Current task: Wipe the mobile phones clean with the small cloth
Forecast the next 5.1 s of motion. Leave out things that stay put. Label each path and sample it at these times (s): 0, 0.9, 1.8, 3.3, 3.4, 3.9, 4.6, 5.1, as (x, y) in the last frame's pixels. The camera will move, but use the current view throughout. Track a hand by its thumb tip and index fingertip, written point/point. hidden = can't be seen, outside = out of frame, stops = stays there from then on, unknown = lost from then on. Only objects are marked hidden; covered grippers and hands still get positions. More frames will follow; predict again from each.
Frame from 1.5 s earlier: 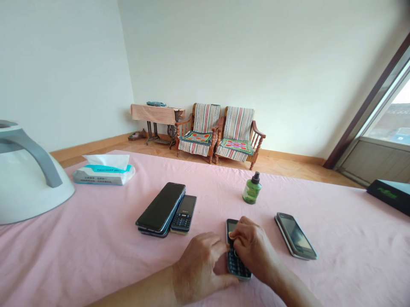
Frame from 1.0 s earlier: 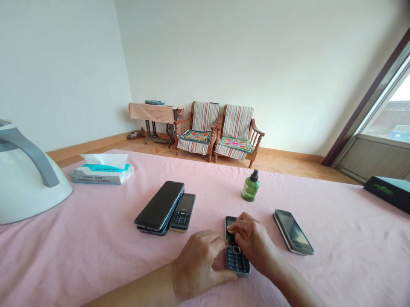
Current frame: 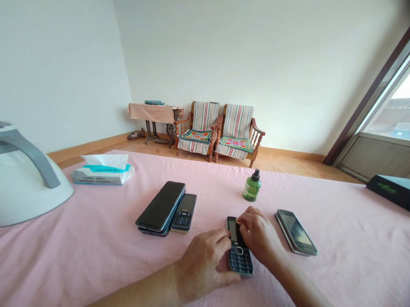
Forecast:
small yellow cloth: (239, 222) (233, 220) (240, 221) (236, 222) (233, 221) (229, 220) (235, 232) (235, 227)
right hand: (242, 223)/(233, 226) (238, 223)/(229, 228) (246, 224)/(237, 228) (243, 227)/(233, 230) (241, 227)/(232, 232) (240, 226)/(232, 232) (246, 238)/(239, 246) (248, 235)/(239, 243)

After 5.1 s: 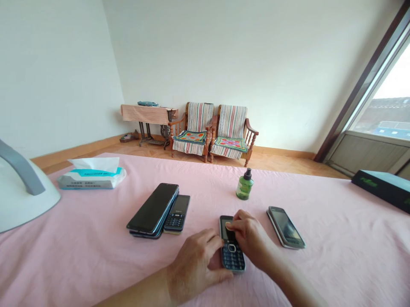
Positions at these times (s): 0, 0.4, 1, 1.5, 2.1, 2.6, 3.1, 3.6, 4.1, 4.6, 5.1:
small yellow cloth: (229, 226) (228, 219) (226, 232) (231, 233) (236, 239) (234, 239) (226, 225) (234, 242) (224, 243) (227, 245) (238, 246)
left hand: (234, 279)/(226, 255) (232, 281)/(230, 253) (232, 282)/(229, 253) (232, 283)/(231, 251) (233, 283)/(230, 250) (232, 283)/(231, 246) (232, 280)/(230, 240) (233, 284)/(225, 225) stops
right hand: (241, 234)/(232, 242) (238, 227)/(229, 234) (240, 235)/(227, 244) (244, 235)/(232, 241) (244, 236)/(242, 251) (245, 240)/(236, 252) (237, 231)/(224, 238) (245, 249)/(233, 259) (239, 249)/(227, 258) (237, 249)/(230, 258) (241, 245)/(234, 253)

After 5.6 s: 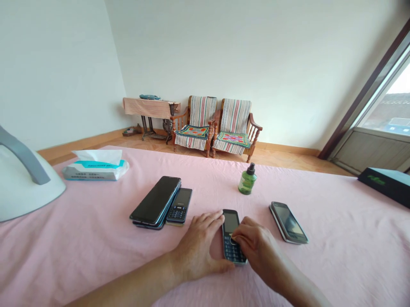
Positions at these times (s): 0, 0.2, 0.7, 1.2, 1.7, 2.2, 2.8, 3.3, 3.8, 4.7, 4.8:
small yellow cloth: (234, 239) (227, 238) (232, 244) (230, 240) (234, 253) (224, 240) (227, 244) (226, 242) (242, 240) (238, 241) (242, 245)
right hand: (238, 237)/(233, 248) (234, 238)/(227, 247) (240, 242)/(232, 252) (236, 237)/(232, 251) (240, 245)/(236, 262) (234, 240)/(226, 249) (235, 242)/(228, 255) (237, 243)/(227, 251) (247, 240)/(240, 245) (249, 244)/(241, 251) (249, 245)/(241, 251)

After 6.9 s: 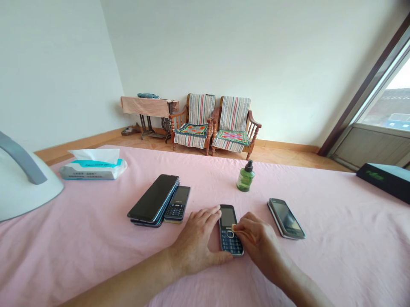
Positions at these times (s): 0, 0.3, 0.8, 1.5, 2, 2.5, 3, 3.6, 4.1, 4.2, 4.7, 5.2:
small yellow cloth: (234, 229) (237, 240) (233, 241) (234, 242) (224, 242) (224, 243) (232, 241) (241, 244) (236, 245) (234, 246) (230, 245) (227, 244)
right hand: (238, 230)/(236, 240) (240, 239)/(238, 255) (239, 240)/(236, 257) (236, 240)/(232, 255) (233, 241)/(228, 256) (235, 243)/(227, 254) (239, 241)/(232, 253) (248, 244)/(240, 253) (241, 242)/(237, 256) (240, 242)/(237, 257) (237, 241)/(235, 256) (232, 241)/(231, 257)

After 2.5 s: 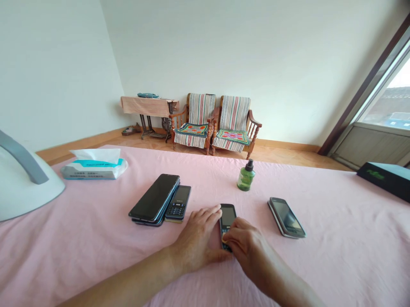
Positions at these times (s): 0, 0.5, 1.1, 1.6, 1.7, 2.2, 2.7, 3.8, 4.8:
small yellow cloth: (225, 241) (233, 240) (241, 243) (237, 244) (235, 244) (231, 244) (228, 243) (237, 246) (242, 248)
right hand: (236, 241)/(228, 253) (240, 240)/(233, 252) (249, 243)/(241, 252) (242, 241)/(238, 254) (241, 241)/(238, 255) (238, 239)/(236, 255) (233, 239)/(232, 255) (244, 243)/(237, 252) (247, 245)/(242, 256)

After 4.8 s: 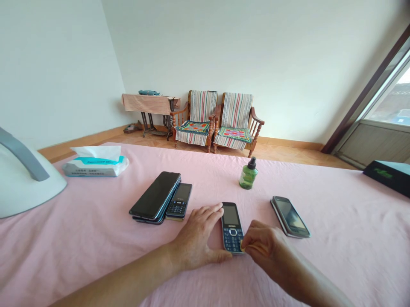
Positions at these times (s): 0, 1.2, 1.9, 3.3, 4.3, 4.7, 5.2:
small yellow cloth: (243, 246) (238, 244) (237, 245) (231, 241) (234, 241) stops
right hand: (248, 244)/(242, 255) (246, 241)/(241, 254) (245, 244)/(239, 254) (242, 242)/(234, 251) (242, 243)/(240, 262) (244, 242)/(238, 251) (243, 242)/(239, 252)

